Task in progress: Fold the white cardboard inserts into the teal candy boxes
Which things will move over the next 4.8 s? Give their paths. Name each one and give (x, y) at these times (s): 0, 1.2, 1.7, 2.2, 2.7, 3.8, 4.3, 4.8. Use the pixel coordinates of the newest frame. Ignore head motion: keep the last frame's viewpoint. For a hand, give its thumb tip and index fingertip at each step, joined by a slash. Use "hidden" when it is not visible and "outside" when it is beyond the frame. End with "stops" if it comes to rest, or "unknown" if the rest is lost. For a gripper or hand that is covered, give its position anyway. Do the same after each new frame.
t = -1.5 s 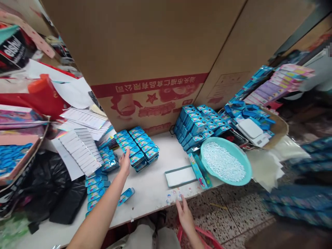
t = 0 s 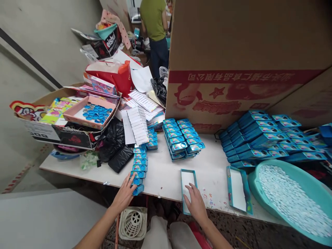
bunch of blue candy packs: (137, 182) (142, 186) (145, 185) (149, 186) (192, 186) (186, 179) (181, 178) (183, 176)
left hand: (132, 193)/(138, 188) (142, 192)/(133, 173) (146, 192)/(138, 173) (152, 193)/(145, 171) (191, 188)/(189, 170) (188, 187)/(177, 168) (183, 187)/(170, 168) (187, 187)/(176, 166)
right hand: (186, 195)/(185, 188) (149, 186)/(145, 173) (149, 198)/(151, 169) (154, 196)/(156, 170) (199, 188)/(203, 172) (191, 189)/(190, 165) (186, 187)/(182, 165) (185, 186)/(184, 166)

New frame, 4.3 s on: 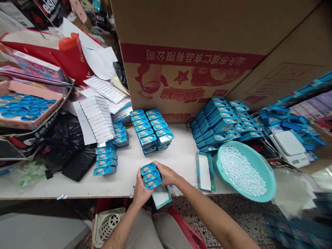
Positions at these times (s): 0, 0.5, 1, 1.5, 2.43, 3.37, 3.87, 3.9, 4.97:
teal box with white insert: (159, 188) (159, 188) (159, 188) (159, 188) (159, 188) (160, 180) (160, 175) (160, 175) (155, 174)
bunch of blue candy packs: (151, 176) (154, 173) (155, 168) stops
bunch of blue candy packs: (105, 164) (105, 164) (106, 168) (105, 171) (154, 207) (160, 192) (163, 186) (163, 187) (155, 182)
left hand: (154, 185)/(139, 168) (158, 184)/(146, 164) (113, 179)/(103, 162) (100, 179)/(105, 163) (152, 224)/(150, 190) unknown
right hand: (156, 185)/(152, 162) (156, 184)/(155, 163) (174, 191)/(178, 179) (181, 211)/(181, 199) (170, 199)/(170, 191) (206, 160)/(204, 151) unknown

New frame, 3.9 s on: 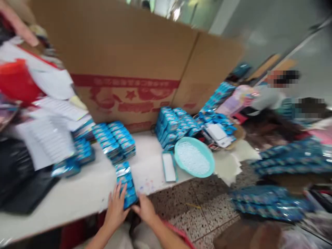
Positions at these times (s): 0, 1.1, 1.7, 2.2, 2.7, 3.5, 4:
teal box with white insert: (127, 185) (119, 184) (122, 189) (125, 193) (127, 193) stops
teal box with white insert: (169, 167) (169, 167) (169, 167) (169, 167) (169, 167) (169, 170) (165, 175)
bunch of blue candy packs: (129, 195) (120, 191) (124, 197) (127, 201) (130, 206) stops
bunch of blue candy packs: (66, 168) (66, 168) (66, 168) (66, 168) (66, 168) (71, 169) (74, 168)
right hand: (132, 213)/(133, 197) (144, 184)/(144, 178) unknown

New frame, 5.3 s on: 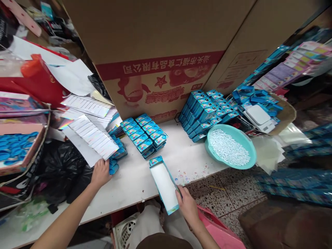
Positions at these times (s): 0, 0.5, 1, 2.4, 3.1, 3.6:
teal box with white insert: (167, 187) (166, 188) (167, 186) (171, 192) (167, 190) (167, 189)
bunch of blue candy packs: (112, 166) (111, 166) (114, 170) (165, 171) (162, 174) (162, 174)
left hand: (110, 172)/(109, 161) (109, 173)/(108, 161) (115, 178)/(110, 165) (175, 186)/(170, 165) (121, 147)/(115, 139) (118, 154)/(117, 135)
right hand: (177, 191)/(175, 186) (178, 192)/(177, 189) (177, 191)/(175, 186) (181, 194)/(177, 191) (183, 194)/(178, 191) (181, 199)/(178, 195)

